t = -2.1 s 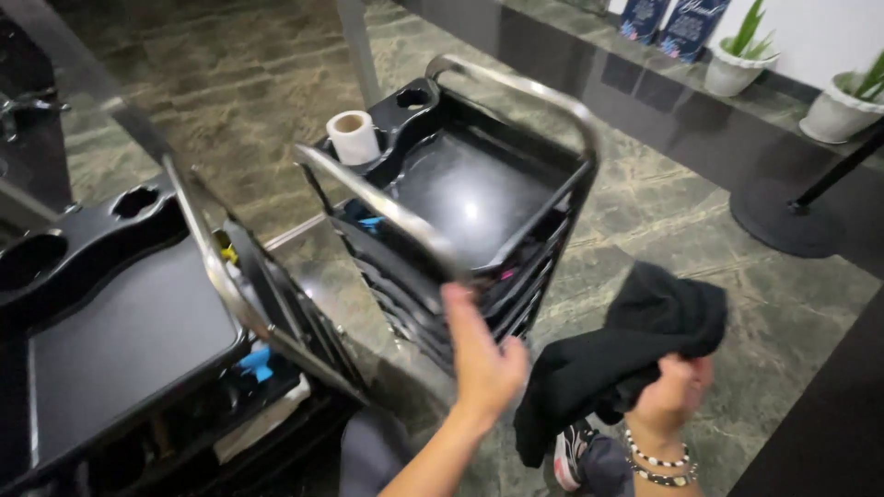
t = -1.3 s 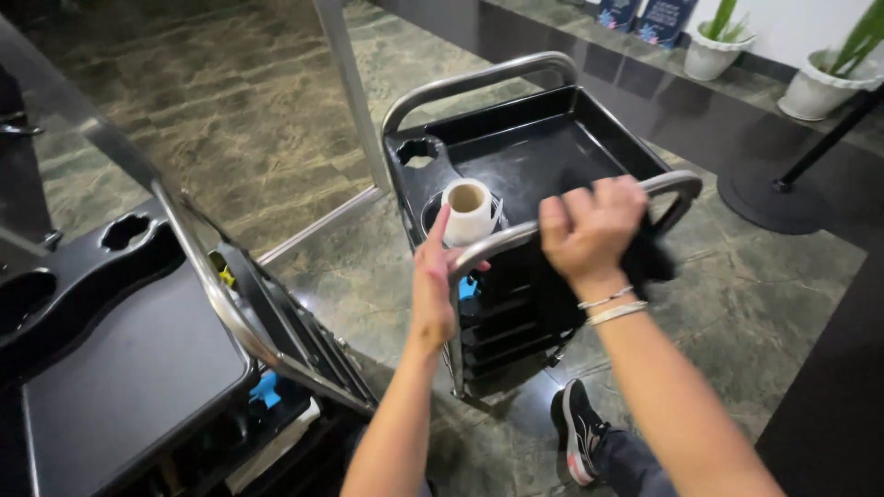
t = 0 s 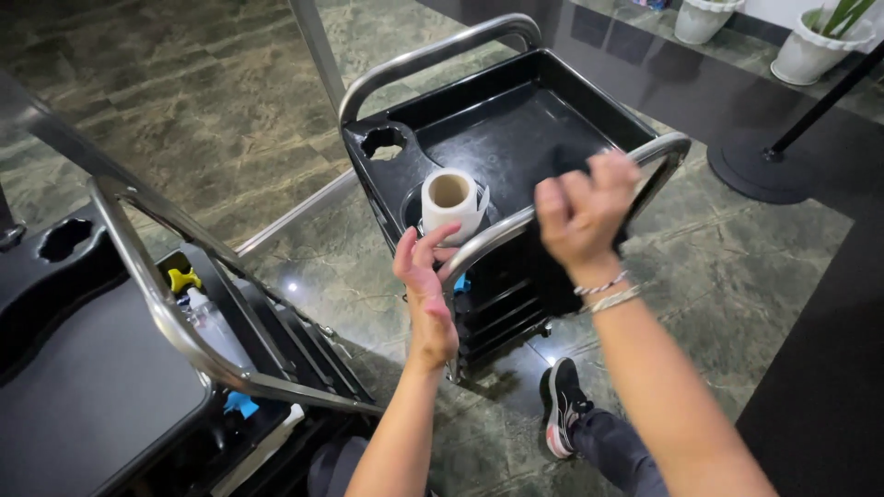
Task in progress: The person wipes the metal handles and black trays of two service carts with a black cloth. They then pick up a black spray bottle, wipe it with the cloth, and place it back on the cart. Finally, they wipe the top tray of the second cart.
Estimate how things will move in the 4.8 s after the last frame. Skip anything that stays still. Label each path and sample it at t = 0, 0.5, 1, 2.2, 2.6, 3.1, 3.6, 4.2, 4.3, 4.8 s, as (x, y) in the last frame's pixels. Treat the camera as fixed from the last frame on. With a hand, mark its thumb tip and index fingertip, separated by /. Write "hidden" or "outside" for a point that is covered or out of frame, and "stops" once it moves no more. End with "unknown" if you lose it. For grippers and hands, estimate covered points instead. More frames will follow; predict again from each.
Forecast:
black cloth: (566, 255) (494, 292) (635, 201) (556, 296) (538, 286) (537, 305) (570, 283) (620, 201) (567, 240) (596, 216)
black service cart with metal handles and paper roll: (504, 207) (500, 205) (492, 213) (509, 185) (498, 189) (506, 183) (519, 183) (521, 169) (518, 166) (499, 169)
left hand: (427, 314)/(411, 226) (438, 309)/(386, 226) (395, 293)/(471, 231) (554, 187)/(525, 206) (552, 191)/(523, 213) (549, 200)/(517, 221) (550, 192)/(530, 218) (473, 212)/(476, 124) (389, 195)/(416, 121) (598, 162)/(547, 177)
right hand: (544, 183)/(565, 199) (485, 238)/(505, 230) (649, 122)/(658, 145) (475, 275)/(490, 278) (572, 217)/(586, 222) (456, 309)/(465, 309) (597, 208)/(606, 218) (505, 210)/(509, 208) (447, 245)/(464, 234) (669, 112)/(668, 100)

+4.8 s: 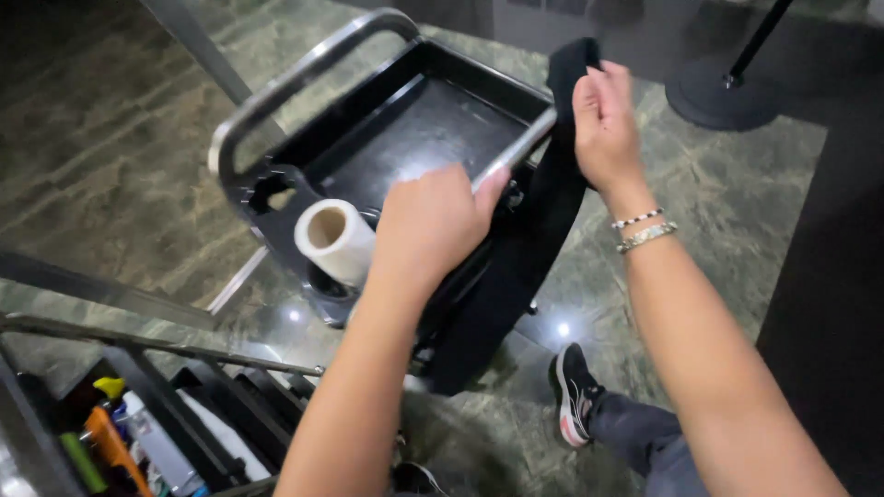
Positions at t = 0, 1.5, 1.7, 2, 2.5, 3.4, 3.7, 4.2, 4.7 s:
black cloth: (536, 221) (514, 288) (507, 300) (509, 293) (528, 165) (532, 116) (490, 177) (473, 217) (467, 230)
black service cart with metal handles and paper roll: (407, 200) hidden hidden hidden hidden (376, 208) (358, 206) stops
right hand: (585, 89)/(583, 73) (524, 271)/(523, 269) (518, 275)/(517, 279) (513, 263)/(512, 271) (529, 167)/(528, 153) (473, 163)/(473, 186) (452, 211)/(455, 228) (394, 319)/(428, 316) (398, 327)/(428, 327)

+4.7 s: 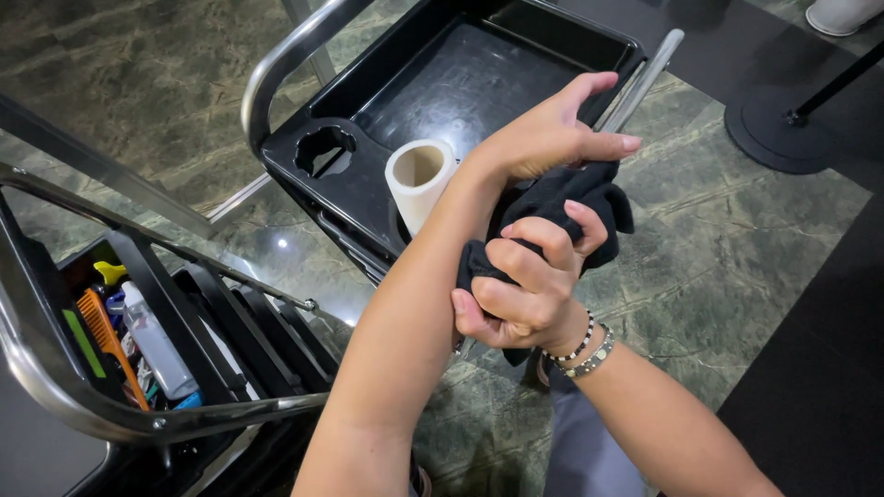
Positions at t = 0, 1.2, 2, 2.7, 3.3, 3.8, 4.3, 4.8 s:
black cloth: (566, 207) (461, 328) (505, 337) (435, 334) (465, 332) (423, 343) (393, 341) (454, 342)
black service cart with metal handles and paper roll: (442, 152) (416, 141) (416, 174) (359, 212) (332, 198) stops
left hand: (635, 147)/(621, 80) (574, 111)/(583, 73) (339, 199)/(313, 165) (377, 266)/(315, 266) (374, 249)/(318, 266) (358, 250)/(317, 255) (334, 257)/(319, 252) (339, 256)/(321, 251)
right hand: (464, 291)/(491, 298) (451, 328)/(475, 312) (494, 317)/(526, 309) (374, 325)/(358, 313) (373, 314)/(359, 308) (437, 289)/(430, 281) (411, 299)/(400, 292) (363, 316)/(345, 311)

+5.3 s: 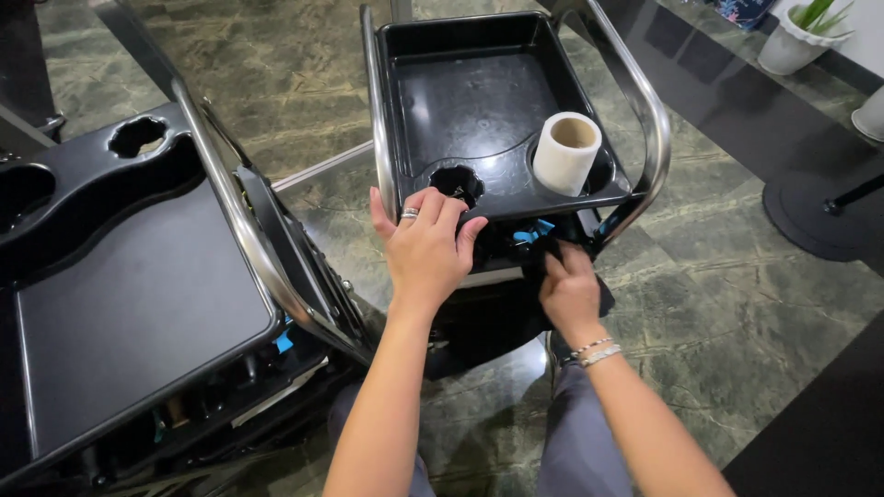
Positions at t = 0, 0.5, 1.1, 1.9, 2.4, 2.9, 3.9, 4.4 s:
black cloth: (518, 306) (452, 316) (481, 321) (534, 305) (477, 394) (457, 447) outside (525, 495)
black spray bottle: hidden hidden hidden hidden (437, 362) (401, 435) (432, 479) (458, 454)
left hand: (480, 215)/(458, 213) (472, 218)/(450, 212) (463, 219)/(445, 207) (450, 203)/(442, 207) (443, 419)/(416, 338) (402, 494)/(360, 405) outside/(392, 425) outside/(413, 408)
right hand: (546, 272)/(539, 254) (465, 289)/(450, 277) (480, 283)/(471, 271) (549, 278)/(541, 252) (493, 418)/(483, 355) (441, 489)/(449, 391) outside/(486, 477) outside/(516, 432)

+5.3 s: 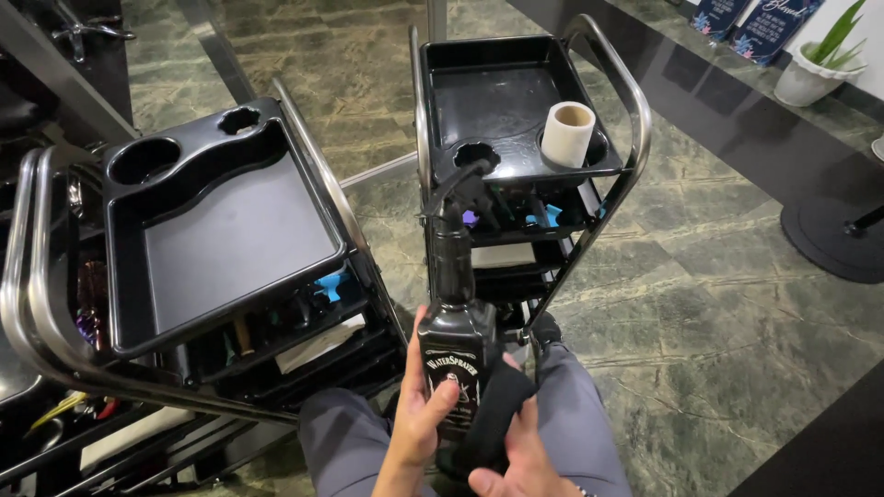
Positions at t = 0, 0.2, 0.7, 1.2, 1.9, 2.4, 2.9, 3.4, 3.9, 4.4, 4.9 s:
black cloth: (497, 411) (530, 372) (501, 407) (492, 411) (484, 419) (500, 404) (514, 390) (533, 352) (495, 392) (501, 398) (526, 359)
black spray bottle: (456, 338) (479, 352) (460, 345) (447, 344) (437, 337) (448, 341) (468, 345) (482, 342) (458, 346) (453, 341) (483, 359)
left hand: (457, 382)/(425, 312) (474, 400)/(449, 325) (459, 386)/(431, 320) (451, 382)/(418, 316) (440, 380)/(407, 315) (453, 384)/(419, 318) (470, 389)/(433, 322) (481, 386)/(447, 327) (466, 385)/(447, 346) (459, 378)/(416, 318) (513, 416)/(460, 331)
right hand: (477, 472)/(503, 366) (499, 436)/(539, 331) (472, 458)/(503, 363) (469, 471)/(491, 373) (458, 480)/(478, 383) (477, 453)/(505, 359) (490, 437)/(522, 359) (488, 391)/(514, 328) (476, 438)/(499, 412) (483, 433)/(492, 368) (519, 406)/(534, 334)

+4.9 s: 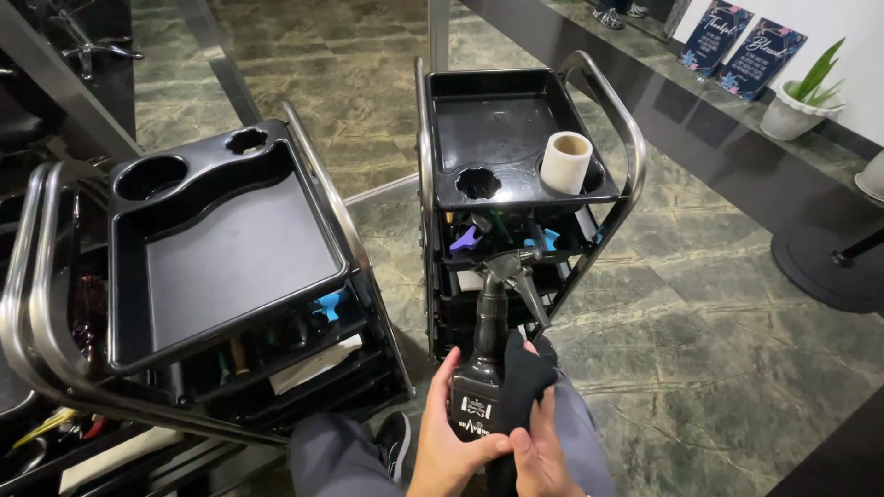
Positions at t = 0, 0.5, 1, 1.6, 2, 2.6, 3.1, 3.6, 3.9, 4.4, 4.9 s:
black cloth: (525, 380) (542, 385) (514, 398) (517, 383) (503, 413) (510, 406) (531, 393) (509, 379) (512, 408) (524, 398) (528, 486)
black spray bottle: (482, 380) (497, 392) (464, 380) (476, 376) (444, 377) (457, 380) (488, 417) (478, 368) (491, 425) (488, 427) (497, 420)
left hand: (512, 438)/(459, 352) (494, 439)/(482, 365) (465, 405)/(454, 364) (470, 407)/(455, 360) (409, 392)/(429, 358) (463, 405)/(440, 359) (483, 423)/(489, 391) (499, 399)/(445, 362) (492, 428)/(495, 414) (486, 408)/(485, 408) (507, 443)/(481, 397)
right hand: (519, 427)/(533, 355) (531, 398)/(524, 358) (485, 440)/(510, 367) (486, 423)/(497, 368) (488, 446)/(509, 388) (489, 443)/(491, 399) (527, 395)/(513, 360) (482, 360)/(498, 325) (497, 383)/(485, 380) (505, 382)/(494, 369) (516, 394)/(500, 407)

